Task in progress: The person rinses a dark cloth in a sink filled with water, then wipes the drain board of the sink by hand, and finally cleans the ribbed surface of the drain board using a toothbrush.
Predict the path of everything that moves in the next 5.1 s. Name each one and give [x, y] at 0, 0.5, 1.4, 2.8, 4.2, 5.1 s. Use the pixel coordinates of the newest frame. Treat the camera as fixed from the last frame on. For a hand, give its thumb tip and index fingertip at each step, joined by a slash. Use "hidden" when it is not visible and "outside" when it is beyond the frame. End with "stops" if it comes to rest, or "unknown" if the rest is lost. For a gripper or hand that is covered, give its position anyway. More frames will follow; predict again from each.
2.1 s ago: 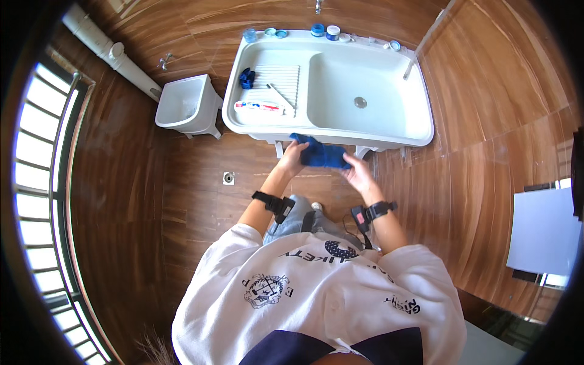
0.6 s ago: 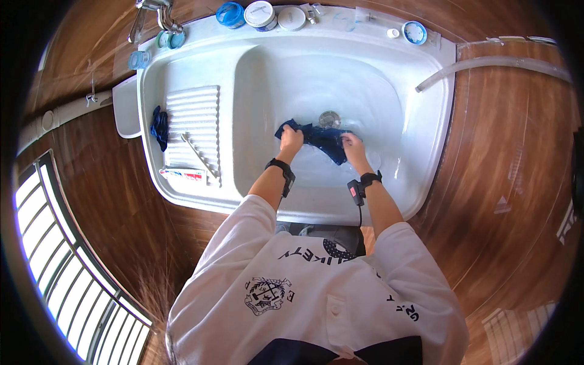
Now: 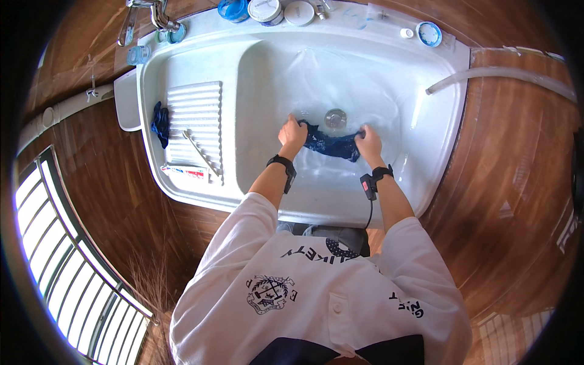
blue cleaning cloth: [332, 144] [339, 138] [300, 129] [321, 130] [312, 129] [326, 137]
left hand: [302, 127]/[295, 125] [316, 137]/[319, 122] [305, 112]/[329, 115] [314, 125]/[332, 125] [300, 122]/[316, 123] [320, 141]/[312, 139]
right hand: [359, 135]/[361, 130] [363, 130]/[359, 116] [305, 135]/[303, 122] [318, 122]/[328, 127] [312, 132]/[313, 124] [334, 136]/[333, 131]

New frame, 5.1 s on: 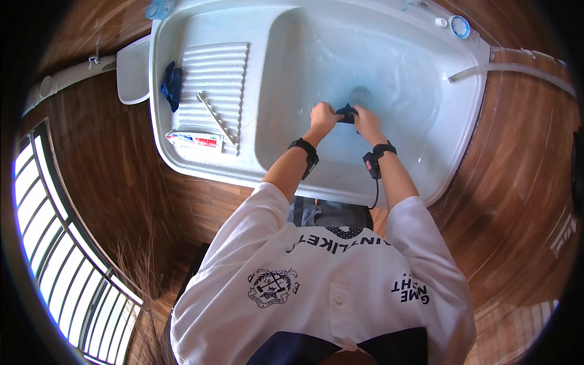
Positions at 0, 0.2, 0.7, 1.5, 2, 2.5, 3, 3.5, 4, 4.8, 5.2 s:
blue cleaning cloth: [347, 114] [362, 120] [336, 116] [353, 112] [371, 103] [340, 120] [360, 116] [370, 105] [327, 111] [360, 108] [373, 101]
left hand: [341, 117]/[332, 115] [333, 113]/[325, 111] [329, 100]/[335, 106] [354, 114]/[344, 115] [303, 87]/[324, 93] [332, 98]/[336, 112] [349, 115]/[346, 116] [315, 90]/[317, 100] [317, 91]/[330, 98] [347, 107]/[341, 108] [325, 95]/[326, 106]
right hand: [355, 114]/[353, 109] [381, 110]/[386, 111] [336, 111]/[338, 108] [357, 106]/[363, 105] [380, 100]/[385, 102] [341, 104]/[342, 104] [382, 99]/[385, 97] [400, 93]/[410, 102] [325, 112]/[331, 119] [385, 96]/[389, 102] [403, 89]/[404, 94]

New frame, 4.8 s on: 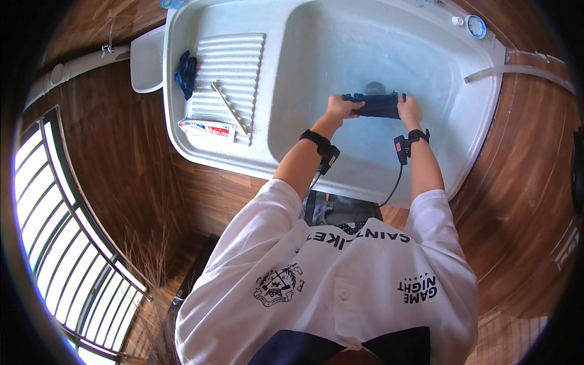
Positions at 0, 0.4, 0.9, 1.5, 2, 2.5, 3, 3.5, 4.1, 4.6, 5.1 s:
blue cleaning cloth: [375, 105] [388, 99] [344, 108] [352, 103] [362, 104] [395, 99] [346, 103] [354, 107] [332, 128] [331, 118] [329, 109]
left hand: [362, 102]/[356, 103] [340, 90]/[341, 101] [326, 83]/[343, 89] [352, 89]/[353, 103] [357, 110]/[360, 101] [339, 98]/[337, 96] [339, 91]/[340, 99] [350, 91]/[364, 97] [337, 118]/[346, 114] [343, 117]/[337, 98] [328, 128]/[328, 119]
right hand: [400, 94]/[404, 100] [418, 88]/[419, 93] [349, 104]/[347, 105] [355, 93]/[360, 100] [374, 91]/[378, 97] [419, 92]/[420, 101] [348, 113]/[352, 104] [360, 89]/[360, 93] [333, 84]/[331, 99] [344, 78]/[343, 88] [324, 75]/[322, 91]

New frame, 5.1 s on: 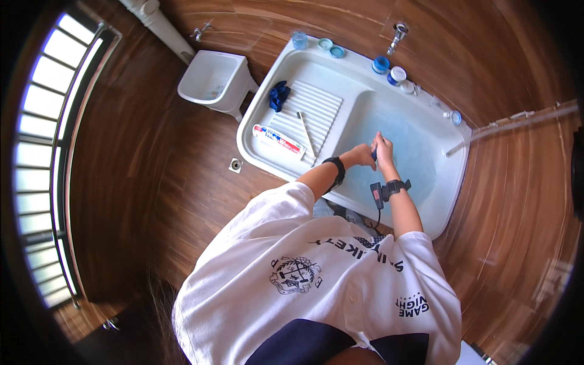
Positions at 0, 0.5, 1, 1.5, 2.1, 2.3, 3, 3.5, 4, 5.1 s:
blue cleaning cloth: [374, 155] [359, 160] [341, 166] [292, 149] [363, 111] [353, 104] [312, 103] [339, 110] [315, 83] [358, 99]
left hand: [371, 167]/[369, 164] [372, 182]/[369, 178] [342, 165]/[337, 159] [277, 158]/[268, 147] [287, 112]/[287, 112] [299, 130]/[305, 124] [281, 104]/[286, 95] [271, 113]/[274, 106] stops
right hand: [378, 132]/[372, 143] [378, 151]/[373, 157] [357, 166]/[352, 162] [307, 157]/[308, 160] [377, 100]/[364, 95] [339, 106]/[338, 100] [288, 113]/[289, 102] [320, 112]/[324, 101] [295, 79]/[303, 69] [349, 97]/[362, 91]

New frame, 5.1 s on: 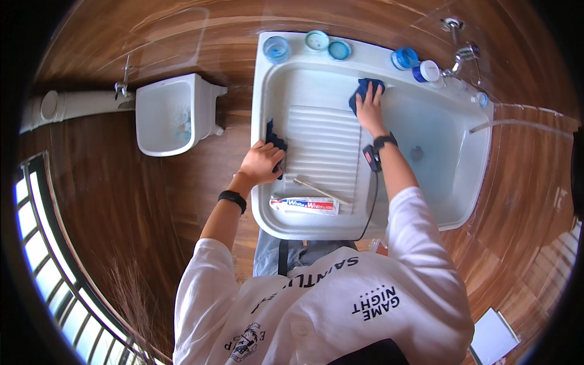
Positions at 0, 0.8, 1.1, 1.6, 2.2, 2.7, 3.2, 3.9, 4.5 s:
blue cleaning cloth: [366, 95] [365, 160] [375, 179] [389, 195] hidden hidden [375, 211] [329, 217] [329, 217]
white, red and blue toothpaste tube: [306, 205] [306, 205] [306, 205] [306, 205] [306, 205] [306, 205] [310, 208] [290, 223] [303, 202]
white toothbrush: [321, 192] [321, 192] [321, 192] [321, 192] [321, 192] [321, 192] [321, 192] [320, 184] [331, 174]
left hand: [278, 166]/[278, 159] [275, 164]/[275, 157] [279, 162]/[278, 154] [371, 173]/[374, 184] [411, 171]/[408, 181] [412, 204]/[418, 194] [318, 201]/[319, 186] [276, 210]/[273, 192] [289, 167]/[287, 150]
right hand: [356, 98]/[369, 85] [363, 150]/[371, 149] [373, 177]/[378, 172] [395, 188]/[395, 189] [421, 176]/[412, 181] [408, 187]/[403, 195] [377, 211]/[378, 198] [335, 178]/[337, 167] [331, 172]/[334, 161]

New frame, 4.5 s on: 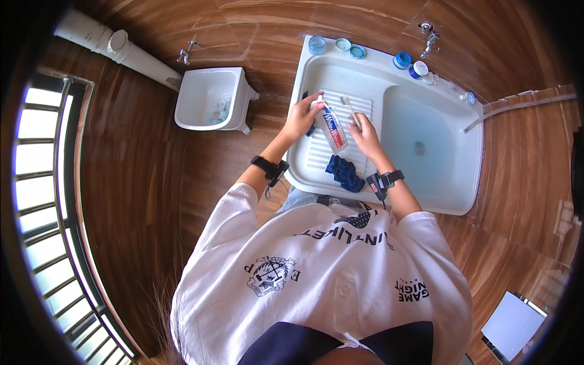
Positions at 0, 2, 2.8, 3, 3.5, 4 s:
white, red and blue toothpaste tube: [332, 125] [357, 90] [350, 92] [337, 110] [332, 110] [326, 94]
white toothbrush: [353, 114] hidden [365, 93] [358, 95] [342, 101] hidden
left hand: [324, 105]/[323, 97] [350, 77]/[345, 86] [344, 98]/[345, 106] [332, 98]/[334, 109] [330, 100]/[327, 114] [321, 103]/[326, 120]
right hand: [352, 123]/[355, 116] [358, 104]/[357, 106] [352, 96]/[347, 106] [338, 108]/[336, 110] [333, 112]/[332, 113] [328, 115]/[328, 117]

